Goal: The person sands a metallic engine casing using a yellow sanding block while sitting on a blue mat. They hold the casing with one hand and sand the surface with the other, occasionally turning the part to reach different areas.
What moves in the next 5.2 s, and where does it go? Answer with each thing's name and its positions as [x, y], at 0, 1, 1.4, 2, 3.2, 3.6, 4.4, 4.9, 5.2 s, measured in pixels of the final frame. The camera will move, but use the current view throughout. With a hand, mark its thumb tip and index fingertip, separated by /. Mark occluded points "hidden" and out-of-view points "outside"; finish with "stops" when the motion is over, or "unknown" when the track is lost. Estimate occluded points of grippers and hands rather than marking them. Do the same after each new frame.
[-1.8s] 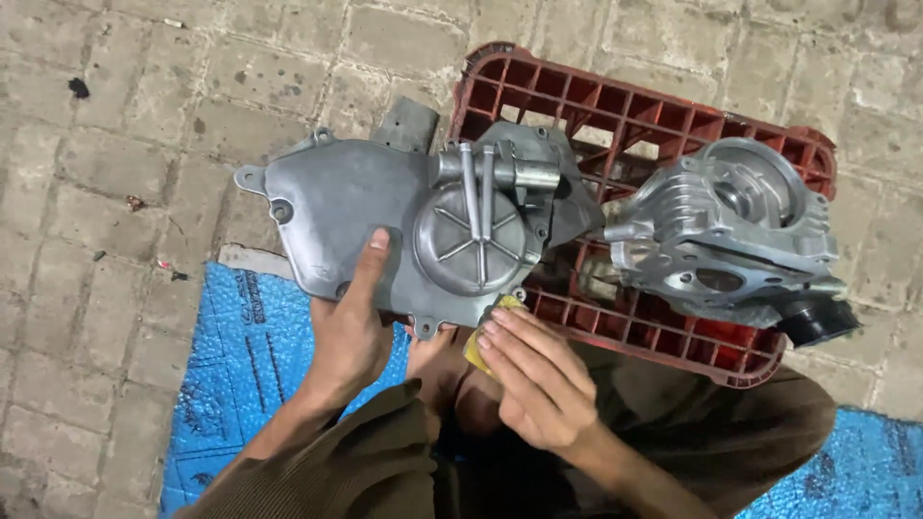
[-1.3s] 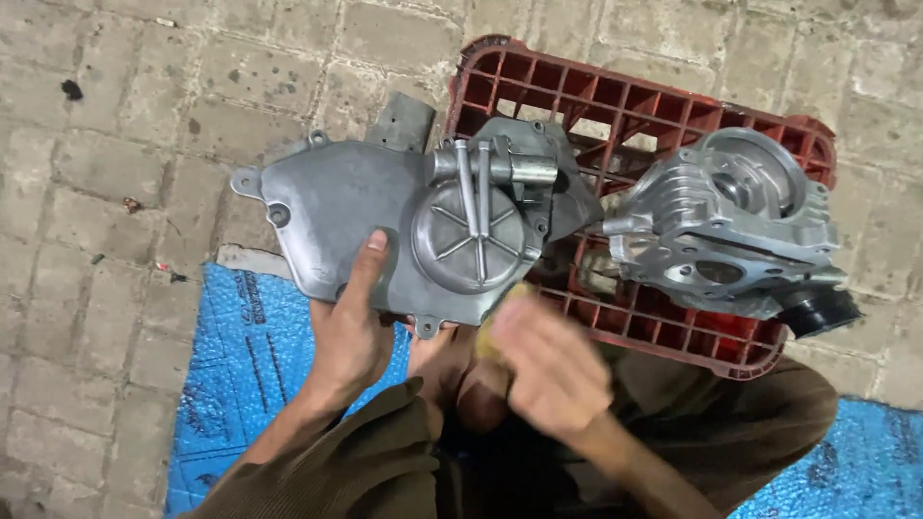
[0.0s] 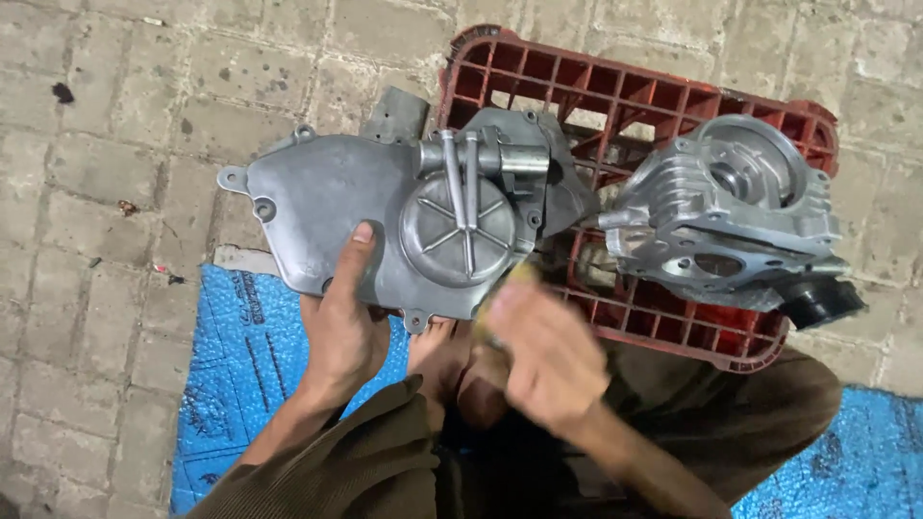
yellow and grey sanding pad: [499, 303] [466, 326] [501, 295] [476, 385] [475, 320] [517, 274] [484, 296] [493, 280] [511, 287]
left hand: [359, 211]/[358, 224] [357, 237]/[348, 203] [363, 241]/[356, 210] [357, 240]/[356, 210] [362, 226]/[366, 226] [366, 245]/[362, 215] [376, 249]/[378, 225] [375, 226]/[394, 241] [374, 224]/[375, 215]
right hand: [524, 321]/[489, 305] [489, 339]/[471, 317] [507, 309]/[495, 297] [494, 389]/[478, 381] [492, 342]/[467, 317] [504, 304]/[496, 283] [486, 311]/[475, 294] [509, 322]/[476, 297] [532, 306]/[506, 295]

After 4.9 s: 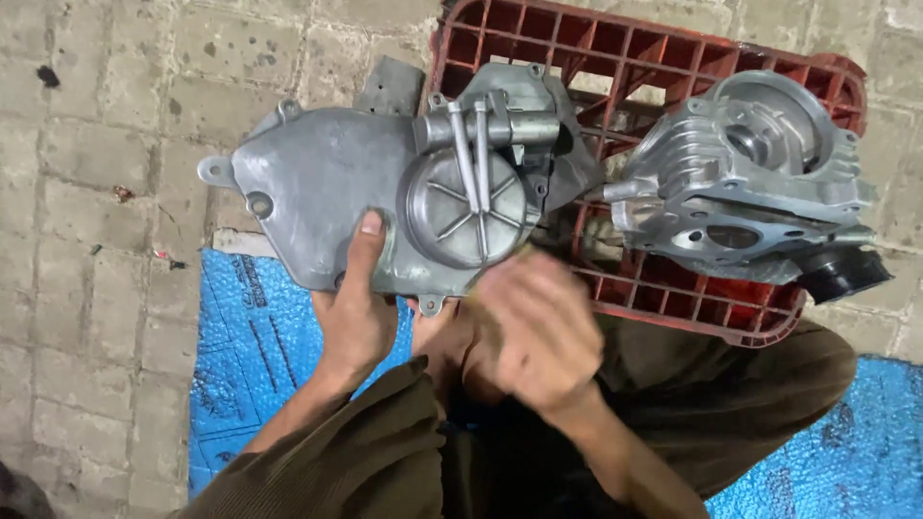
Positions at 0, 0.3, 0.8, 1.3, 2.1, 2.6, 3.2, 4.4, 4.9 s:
grey metal engine casing cover: [389, 196] [396, 199] [376, 207] [375, 218] [375, 223] [374, 222] [374, 223] [375, 224] [382, 229]
yellow and grey sanding pad: [493, 274] [512, 280] [573, 261] [572, 284] [587, 265] [561, 244] [568, 245] [565, 242] [568, 258]
left hand: [370, 220]/[391, 235] [369, 218]/[370, 208] [341, 235]/[335, 223] [337, 240]/[329, 213] [337, 247]/[335, 214] [335, 246]/[332, 213] [334, 247]/[327, 213] [338, 245]/[336, 216] [365, 272]/[352, 239]
right hand: [510, 317]/[477, 292] [533, 300]/[507, 289] [588, 272]/[579, 262] [569, 283]/[581, 295] [579, 265]/[550, 252] [549, 248]/[503, 214] [551, 250]/[527, 225] [544, 239]/[531, 215] [540, 240]/[547, 242]

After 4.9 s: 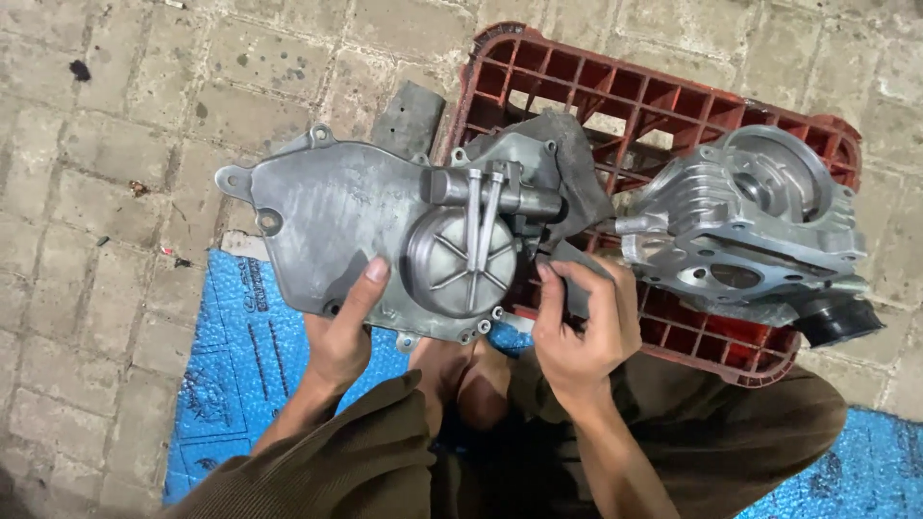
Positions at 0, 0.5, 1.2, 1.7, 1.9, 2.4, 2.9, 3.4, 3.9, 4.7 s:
yellow and grey sanding pad: [575, 277] [541, 277] [537, 283] [538, 275] [541, 268] [543, 251] [539, 254] [540, 263] [537, 272] [533, 278]
left hand: [374, 276]/[364, 242] [395, 293]/[398, 291] [398, 292]/[402, 281] [398, 291]/[400, 269] [398, 290]/[403, 280] [397, 286]/[398, 269] [396, 286]/[399, 271] [397, 284]/[396, 267] [393, 282]/[388, 254] [390, 276]/[389, 262]
right hand: [549, 257]/[556, 259] [538, 294]/[543, 288] [522, 316]/[513, 285] [513, 314]/[505, 276] [516, 309]/[505, 274] [526, 295]/[512, 262] [521, 296]/[507, 266] [522, 300]/[508, 271] [523, 306]/[509, 278] [520, 303]/[515, 275]

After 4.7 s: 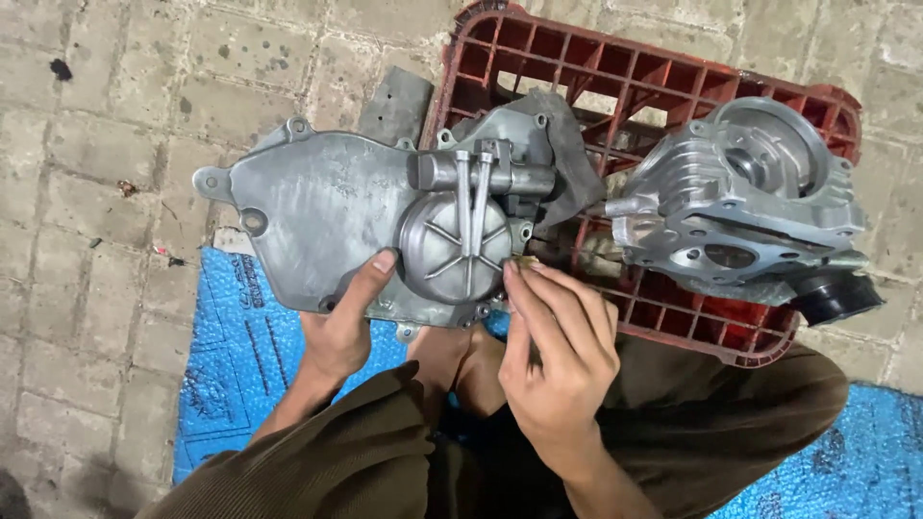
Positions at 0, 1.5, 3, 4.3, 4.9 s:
yellow and grey sanding pad: [526, 265] [532, 259] [502, 307] [495, 300] [542, 313]
right hand: [514, 291]/[508, 262] [520, 288]/[510, 255] [495, 312]/[488, 286] [493, 297]/[487, 276] [532, 313]/[532, 289]

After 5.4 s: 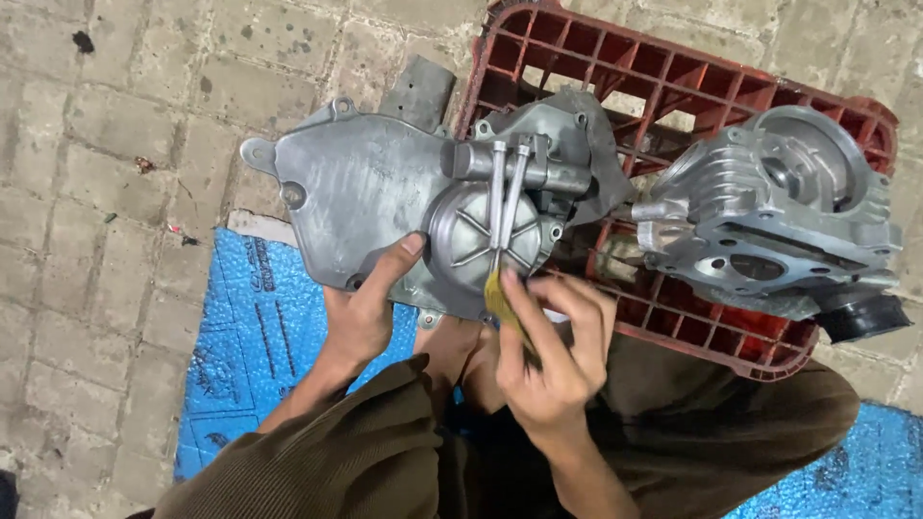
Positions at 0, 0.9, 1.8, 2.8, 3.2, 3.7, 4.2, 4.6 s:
yellow and grey sanding pad: [503, 301] [508, 287] [569, 350] [509, 279] [494, 282] [510, 264] [518, 244] [516, 252]
left hand: [408, 251]/[412, 240] [412, 254]/[414, 244] [400, 248]/[397, 228] [419, 261]/[420, 231] [412, 264]/[407, 222] [410, 262]/[398, 208] [411, 263]/[404, 210] [405, 263]/[395, 209]
right hand: [505, 314]/[505, 278] [507, 306]/[510, 271] [548, 331]/[555, 316] [513, 312]/[517, 290] [498, 318]/[499, 290] [505, 309]/[511, 284] [512, 291]/[516, 263] [515, 287]/[520, 260]

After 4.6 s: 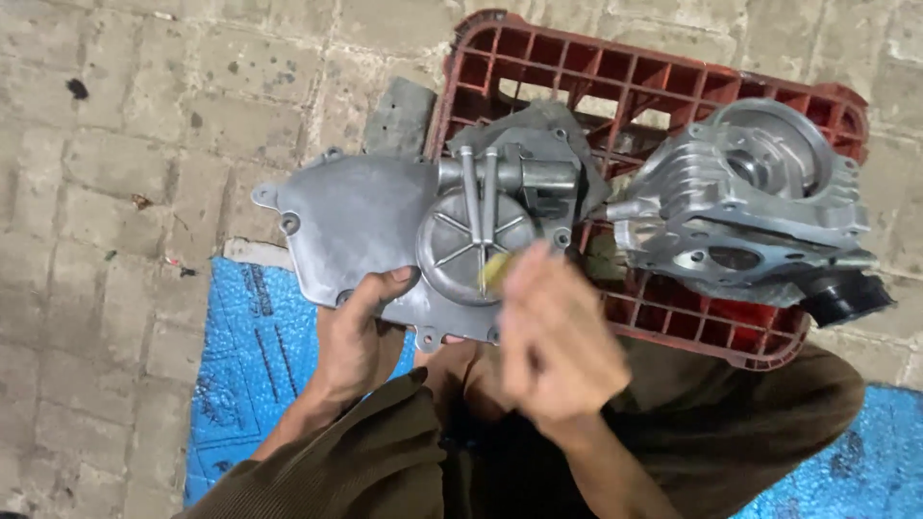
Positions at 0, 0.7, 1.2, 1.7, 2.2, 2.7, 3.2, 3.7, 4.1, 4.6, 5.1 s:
grey metal engine casing cover: [414, 238] [418, 235] [420, 242] [410, 231] [420, 231] [394, 194] [525, 161] [505, 161] [507, 120] [500, 124] [513, 118]
yellow and grey sanding pad: [506, 268] [501, 276] [524, 259] [511, 273] [515, 332] [610, 315] [601, 297] [532, 174] [523, 160] [512, 156] hidden
left hand: [399, 283]/[387, 231] [397, 283]/[392, 238] [404, 290]/[392, 239] [390, 276]/[394, 252] [403, 280]/[409, 265] [370, 211]/[376, 106] [556, 150]/[518, 129] [488, 299]/[487, 165] [435, 211]/[467, 131] [420, 209]/[457, 129] [439, 206]/[474, 132]
right hand: [507, 302]/[510, 276] [506, 316]/[507, 290] [528, 298]/[533, 272] [516, 305]/[520, 273] [528, 378]/[529, 342] [622, 347]/[626, 309] [603, 330]/[608, 299] [536, 229]/[532, 198] [522, 205]/[519, 177] [507, 216]/[503, 187] [503, 232]/[500, 216]

